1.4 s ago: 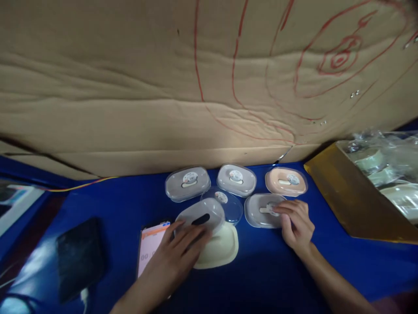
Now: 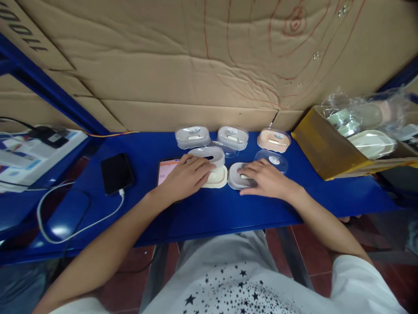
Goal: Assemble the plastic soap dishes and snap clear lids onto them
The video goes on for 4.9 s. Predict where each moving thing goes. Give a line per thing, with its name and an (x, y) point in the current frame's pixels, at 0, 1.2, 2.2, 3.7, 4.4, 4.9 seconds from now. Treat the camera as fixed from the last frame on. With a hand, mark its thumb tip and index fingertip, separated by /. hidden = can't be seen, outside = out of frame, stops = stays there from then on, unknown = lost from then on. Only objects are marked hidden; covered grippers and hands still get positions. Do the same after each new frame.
grey slotted soap dish tray: (206, 157) (205, 162) (205, 162) (203, 172) (226, 163) (229, 162)
grey slotted soap dish tray: (243, 175) (271, 164) stops
grey slotted soap dish tray: (233, 138) (230, 140) (228, 147) (230, 144) stops
peach slotted soap dish tray: (274, 140) (274, 140) (274, 140) (269, 138) (265, 140) (279, 141)
cream soap dish base: (215, 177) (215, 177) (215, 177) (215, 177) (215, 177) (226, 181)
clear lid with sticker: (193, 133) (194, 137) (167, 138) stops
left hand: (207, 171)/(214, 169) (191, 150)/(190, 136) (194, 147)/(202, 146) (194, 168)/(193, 160) (213, 169)/(215, 163) (216, 192)/(217, 186)
right hand: (240, 193)/(238, 175) (233, 142)/(230, 130) (233, 157)/(227, 149) (272, 141)/(269, 139) (266, 140)/(263, 139) (272, 182)/(266, 180)

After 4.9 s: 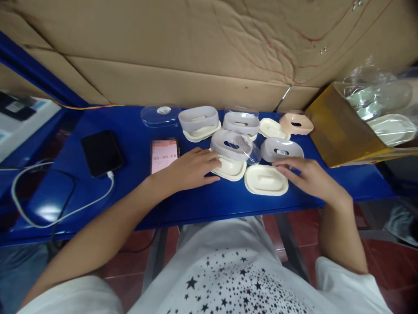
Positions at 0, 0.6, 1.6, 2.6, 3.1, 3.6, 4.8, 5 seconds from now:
grey slotted soap dish tray: (231, 145) (231, 145) (245, 154) (250, 140) stops
grey slotted soap dish tray: (281, 151) (284, 136) (285, 136) (285, 148) stops
grey slotted soap dish tray: (199, 119) (199, 119) (199, 119) (201, 118) (202, 125) (200, 135) (206, 133) (207, 134)
grey slotted soap dish tray: (241, 123) (241, 123) (241, 123) (241, 123) (241, 123) (241, 123) (214, 114) (209, 119)
cream soap dish base: (228, 167) (225, 166) (220, 172) (223, 192) stops
cream soap dish base: (266, 180) (266, 180) (266, 180) (266, 190) stops
cream soap dish base: (202, 132) (202, 132) (202, 132) (207, 148) (198, 164) stops
cream soap dish base: (247, 136) (247, 136) (247, 136) (247, 136) (247, 136) (247, 136) (235, 130) (239, 131)
left hand: (217, 177)/(218, 171) (219, 181)/(218, 178) (223, 162)/(230, 141) (204, 147)/(203, 132) (192, 136)/(194, 121) (189, 132)/(187, 119) (198, 143)/(203, 141) (195, 141)/(201, 140)
right hand: (278, 169)/(271, 166) (279, 161)/(277, 148) (296, 115)/(300, 99) (233, 169)/(225, 163) unknown

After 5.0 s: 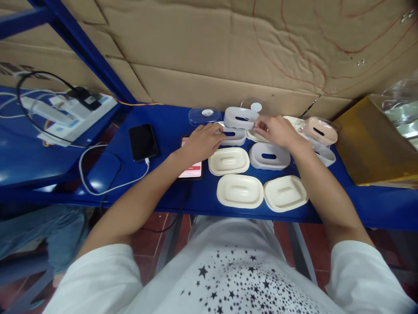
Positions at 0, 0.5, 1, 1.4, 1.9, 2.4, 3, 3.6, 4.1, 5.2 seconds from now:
grey slotted soap dish tray: (269, 156) (269, 156) (265, 156) (273, 157) (273, 157) (273, 157) (276, 160) (264, 151) (264, 150) (271, 159)
peach slotted soap dish tray: (320, 131) (320, 131) (320, 131) (320, 131) (320, 131) (320, 131) (320, 131) (320, 131) (320, 131) (311, 131)
cream soap dish base: (240, 191) (240, 191) (240, 191) (240, 191) (240, 191) (234, 179) (233, 170) stops
cream soap dish base: (229, 161) (229, 161) (230, 158) (233, 161) (237, 158) (234, 171) (235, 165) (234, 164) (227, 151) (230, 150)
cream soap dish base: (261, 135) (266, 126) (271, 129) stops
left hand: (219, 141)/(224, 140) (225, 142)/(226, 139) (232, 198)/(249, 174) (232, 191)/(246, 168) (217, 160)/(236, 143) (222, 185)/(242, 165) (232, 182)/(241, 161) (234, 181)/(245, 162) (228, 162)/(233, 149) (235, 173)/(243, 156)
right hand: (256, 130)/(254, 128) (259, 130)/(256, 126) (256, 160)/(246, 154) (246, 172)/(243, 169) (253, 172)/(249, 171) (239, 194)/(239, 188) (278, 172)/(269, 158) (262, 163)/(258, 153) (262, 162)/(251, 154) (309, 135)/(303, 130)

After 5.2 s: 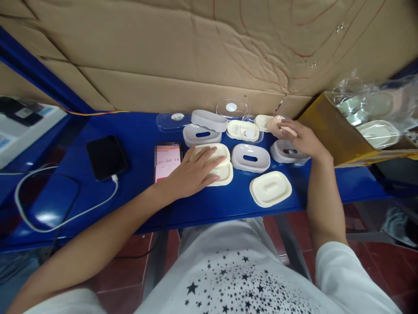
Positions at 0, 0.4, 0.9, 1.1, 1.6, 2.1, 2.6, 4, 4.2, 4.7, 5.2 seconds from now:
grey slotted soap dish tray: (251, 158) (251, 158) (250, 157) (245, 176) (236, 201) (238, 201) (237, 200) (236, 205) (236, 206) (237, 211) (238, 204)
cream soap dish base: (270, 188) (270, 188) (236, 197) (231, 199) (236, 201) (238, 200) (236, 199) (234, 204) (235, 205) (236, 210) (237, 204)
clear lid with sticker: (249, 133) (249, 133) (249, 133) (249, 133) (249, 133) (249, 133) (258, 136) (238, 202) (239, 203) (240, 208) (241, 203)
left hand: (218, 176)/(224, 159) (209, 161)/(213, 155) (236, 225)/(240, 211) (226, 215)/(233, 199) (228, 221)/(232, 195) (227, 221)/(232, 190) (229, 222)/(228, 185) (227, 225)/(229, 189) (228, 225)/(230, 189) (231, 235)/(234, 195) (234, 229)/(231, 186)
right hand: (281, 132)/(276, 127) (280, 200)/(270, 183) (256, 174)/(247, 161) (256, 186)/(246, 174) (268, 186)/(259, 171) (287, 161)/(281, 148) (259, 141)/(256, 135) (250, 220)/(236, 216) (247, 221)/(235, 217) (248, 229)/(237, 222) (243, 226)/(235, 211)

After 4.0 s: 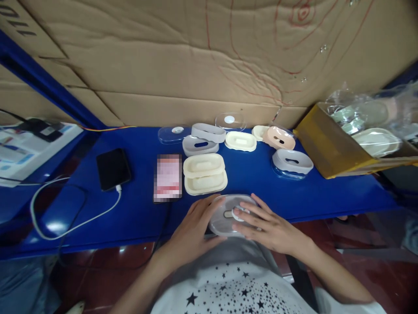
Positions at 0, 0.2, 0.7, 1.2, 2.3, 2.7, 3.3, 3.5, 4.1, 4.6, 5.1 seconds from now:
grey slotted soap dish tray: (232, 215) (232, 216) (233, 221) (234, 215) (144, 143) stops
grey slotted soap dish tray: (200, 146) (200, 146) (200, 146) (200, 146) (200, 146) (200, 146) (203, 147) (210, 149) (230, 205) (240, 207) (225, 217)
cream soap dish base: (231, 215) (231, 215) (232, 221) (233, 214) (144, 144) stops
cream soap dish base: (204, 166) (204, 166) (204, 166) (204, 166) (204, 166) (208, 167) (228, 161) (232, 166) (251, 213) (241, 208) (225, 217)
clear lid with sticker: (234, 213) (235, 214) (236, 219) (236, 213) (144, 138) stops
left hand: (224, 237)/(226, 199) (225, 237)/(226, 199) (227, 247)/(229, 205) (231, 241)/(227, 196) (151, 155)/(129, 134) (199, 178)/(201, 163) (196, 157)/(201, 152) (200, 157)/(203, 153) (215, 229)/(222, 220) (228, 233)/(237, 230) (214, 238)/(220, 238)
right hand: (248, 232)/(232, 227) (245, 233)/(231, 229) (245, 242)/(232, 233) (240, 238)/(230, 222) (247, 220)/(238, 203) (237, 202)/(224, 190) (239, 172)/(234, 167) (244, 178)/(239, 172) (263, 230)/(256, 224) (261, 224)/(253, 208) (240, 195)/(226, 186)

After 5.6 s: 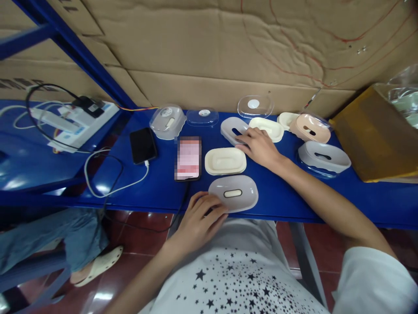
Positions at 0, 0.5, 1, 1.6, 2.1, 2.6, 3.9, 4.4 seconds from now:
grey slotted soap dish tray: (233, 194) (235, 190) (235, 190) (233, 192) (228, 191) (227, 196) (191, 124) (207, 119)
grey slotted soap dish tray: (235, 131) (248, 148) (239, 154) (239, 154) (239, 154) (239, 154) (239, 154) (269, 166)
cream soap dish base: (233, 194) (235, 190) (234, 190) (233, 192) (228, 191) (228, 196) (191, 126) (207, 120)
clear lid with sticker: (202, 116) (202, 116) (202, 116) (202, 116) (202, 116) (202, 116) (233, 125) (240, 128)
clear lid with sticker: (255, 106) (255, 106) (262, 114) (236, 188) (230, 187) (229, 193) (191, 118) (207, 114)
left hand: (222, 211)/(227, 210) (225, 208)/(231, 202) (225, 207)/(231, 202) (228, 208)/(222, 182) (232, 212)/(217, 177) (230, 218)/(224, 183) (195, 145)/(182, 110) (207, 132)/(200, 105)
right hand: (237, 144)/(235, 137) (261, 155)/(252, 149) (262, 111)/(262, 110) (235, 216)/(229, 192) (236, 211)/(223, 191) (235, 214)/(220, 198) (233, 132)/(229, 126) (267, 185)/(265, 164)

